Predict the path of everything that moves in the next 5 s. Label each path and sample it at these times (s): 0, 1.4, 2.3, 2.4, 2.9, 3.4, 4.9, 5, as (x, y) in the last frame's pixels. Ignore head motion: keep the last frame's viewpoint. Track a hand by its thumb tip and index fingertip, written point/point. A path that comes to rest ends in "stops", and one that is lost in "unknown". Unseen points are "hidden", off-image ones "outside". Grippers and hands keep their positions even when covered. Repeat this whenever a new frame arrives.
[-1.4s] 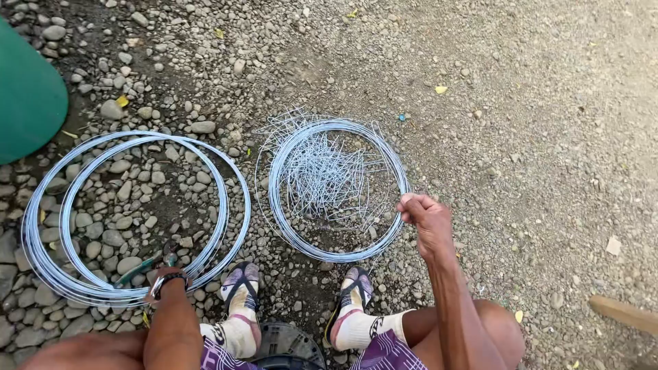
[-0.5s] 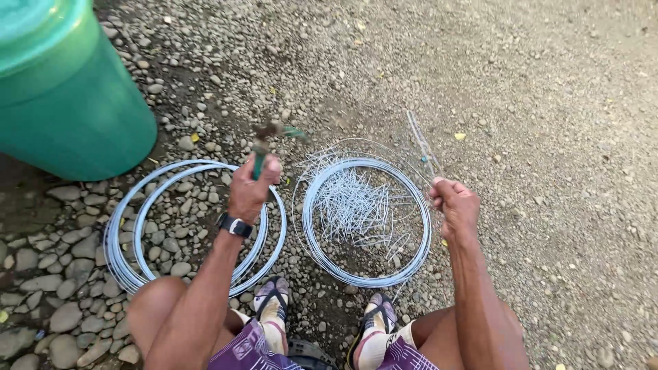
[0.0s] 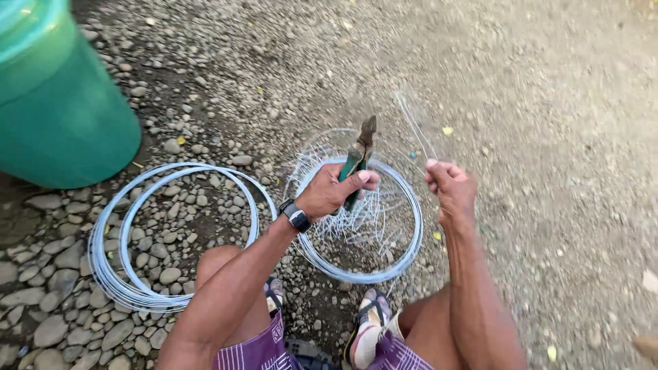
green-handled pliers: (359, 156) (380, 200) (384, 203) (383, 204) (364, 214) (359, 230) (314, 189) (310, 188)
long thin wire strand: (417, 134) (386, 159) (382, 166) (383, 168) (417, 229) (434, 235) (345, 218) (352, 230)
left hand: (367, 169)/(375, 177) (377, 218)/(360, 226) (385, 218)/(369, 210) (383, 223)/(371, 223) (364, 236)/(355, 235) (340, 239)/(340, 238) (329, 190)/(332, 195) (326, 190)/(329, 197)
right hand: (430, 163)/(431, 169) (410, 187)/(410, 185) (405, 193)/(403, 192) (405, 195)/(402, 194) (433, 238)/(431, 241) (451, 242)/(451, 256) (351, 228)/(351, 226) (365, 241)/(364, 244)

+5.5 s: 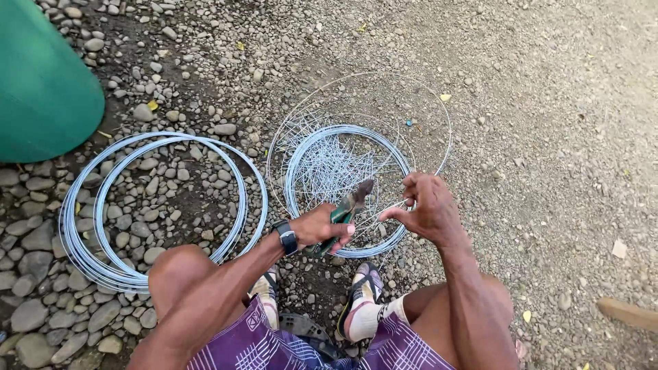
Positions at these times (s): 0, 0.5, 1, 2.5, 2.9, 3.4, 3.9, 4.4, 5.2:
green-handled pliers: (349, 209) (312, 171) (355, 201) (357, 216) (331, 215) (305, 224) (260, 194) (301, 186) (299, 174)
long thin wire strand: (382, 213) (400, 185) (379, 174) (403, 224) (426, 166) (536, 112) (429, 166) (332, 216) (334, 220)
left hand: (357, 230)/(342, 240) (315, 190)/(316, 194) (353, 221)/(344, 221) (340, 234)/(337, 224) (319, 230)/(314, 222) (289, 235)/(283, 239) (262, 210)/(255, 200) (319, 198)/(319, 195) (323, 189)/(317, 180)
right hand: (381, 214)/(404, 184) (408, 194)/(409, 194) (386, 184)/(384, 184) (417, 230)/(417, 247) (447, 179)/(446, 192) (643, 170)/(628, 155) unknown

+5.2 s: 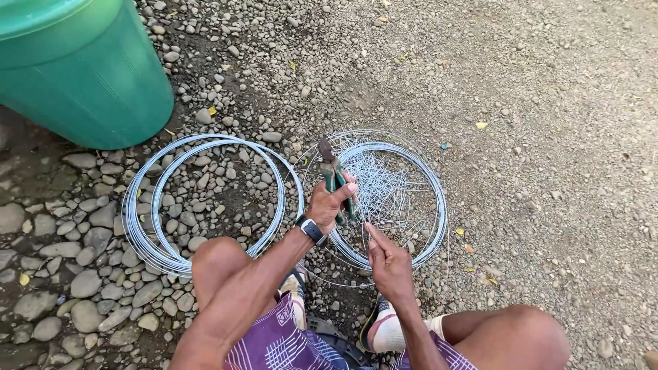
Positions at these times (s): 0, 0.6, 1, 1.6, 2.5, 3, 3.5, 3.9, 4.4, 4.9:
green-handled pliers: (333, 176) (332, 188) (342, 197) (367, 230) (368, 209) (383, 220) (380, 218) (375, 230) (382, 211) (370, 201)
long thin wire strand: (363, 221) (370, 228) (374, 236) (405, 260) (427, 188) (415, 199) (421, 233) (434, 254) (432, 214) (395, 219)
left hand: (355, 190)/(350, 183) (351, 194)/(355, 197) (357, 203)/(364, 211) (377, 247)/(368, 254) (366, 229)/(362, 224) (382, 235)/(373, 234) (384, 233)/(375, 235) (369, 245)/(361, 239) (387, 228)/(380, 228) (383, 206)/(386, 212)
right hand: (372, 246)/(367, 224) (390, 255)/(384, 240) (384, 260)/(379, 244) (418, 254)/(443, 236) (435, 209)/(435, 202) (420, 209)/(416, 203) (432, 244)/(426, 246) (455, 269)/(449, 267) (441, 231)/(437, 227) (400, 221)/(398, 223)

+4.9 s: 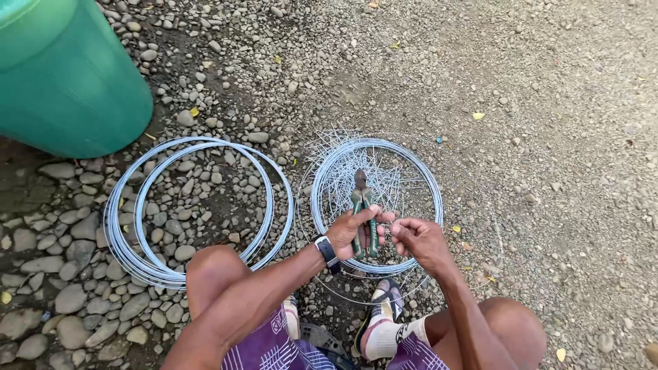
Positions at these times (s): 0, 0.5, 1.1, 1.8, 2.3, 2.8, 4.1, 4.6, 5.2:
green-handled pliers: (362, 206) (333, 197) (335, 206) (360, 220) (368, 213) (396, 225) (379, 224) (365, 214) (341, 214)
long thin wire strand: (389, 224) (372, 241) (380, 243) (405, 238) (434, 200) (428, 201) (414, 205) (392, 228) (387, 247)
left hand: (376, 211)/(379, 217) (349, 201)/(351, 205) (348, 204)/(351, 209) (371, 233)/(366, 240) (369, 232)/(364, 229) (395, 246)/(388, 238) (383, 240)/(375, 243) (378, 217)/(381, 223) (353, 222)/(352, 224)
right hand: (394, 226)/(391, 228) (386, 253)/(388, 264) (399, 255)/(399, 266) (425, 235)/(439, 220) (440, 217)/(441, 212) (429, 219)/(427, 218) (426, 231)/(419, 224) (393, 230)/(404, 225) (404, 249)/(413, 245)

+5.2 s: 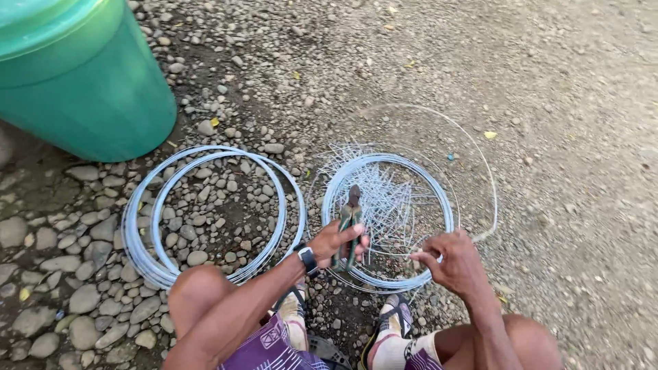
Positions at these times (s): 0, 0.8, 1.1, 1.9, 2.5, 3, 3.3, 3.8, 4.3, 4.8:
green-handled pliers: (351, 220) (351, 210) (386, 238) (395, 231) (379, 229) (387, 241) (388, 233) (394, 230) (396, 225) (366, 183)
long thin wire strand: (396, 254) (425, 219) (416, 219) (417, 215) (419, 230) (423, 249) (415, 250) (429, 234) (413, 217) (398, 206)
left hand: (362, 227)/(362, 230) (356, 232)/(353, 230) (383, 255)/(377, 254) (394, 250)/(385, 246) (379, 247)/(371, 245) (384, 244)/(370, 249) (380, 249)/(373, 240) (389, 247)/(382, 249) (403, 242)/(397, 247) (391, 199)/(386, 194)
right hand: (413, 256)/(422, 252) (430, 233)/(429, 230) (420, 227)/(420, 224) (420, 227)/(418, 226) (422, 245)/(429, 255) (424, 262)/(423, 258) (421, 263)/(422, 264) (436, 248)/(430, 245) (429, 250)/(420, 212) (404, 234)/(405, 211)

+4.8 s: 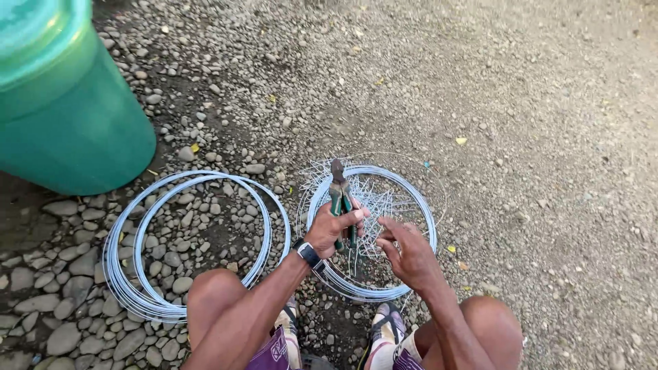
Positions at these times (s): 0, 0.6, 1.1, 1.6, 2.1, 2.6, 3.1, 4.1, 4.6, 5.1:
green-handled pliers: (341, 197) (318, 195) (283, 201) (313, 217) (302, 229) (326, 257) (287, 219) (366, 245) (381, 251) (390, 256)
long thin wire strand: (372, 216) (367, 212) (363, 213) (346, 229) (362, 254) (365, 265) (372, 228) (383, 221) (395, 230) (409, 233)
left hand: (364, 210)/(360, 206) (348, 200)/(341, 200) (305, 197)/(302, 198) (328, 215)/(333, 219) (315, 232)/(317, 240) (336, 272)/(329, 281) (301, 225)/(304, 235) (367, 261)/(359, 262) (391, 266)/(383, 272) (392, 278)/(384, 277)
right hand: (380, 241)/(379, 220) (376, 216)/(375, 220) (382, 222)/(378, 221) (349, 231)/(353, 218) (383, 251)/(389, 244) (379, 251)/(394, 234) (378, 234)/(378, 233) (388, 232)/(385, 232) (403, 238)/(398, 240) (410, 254)/(412, 260)

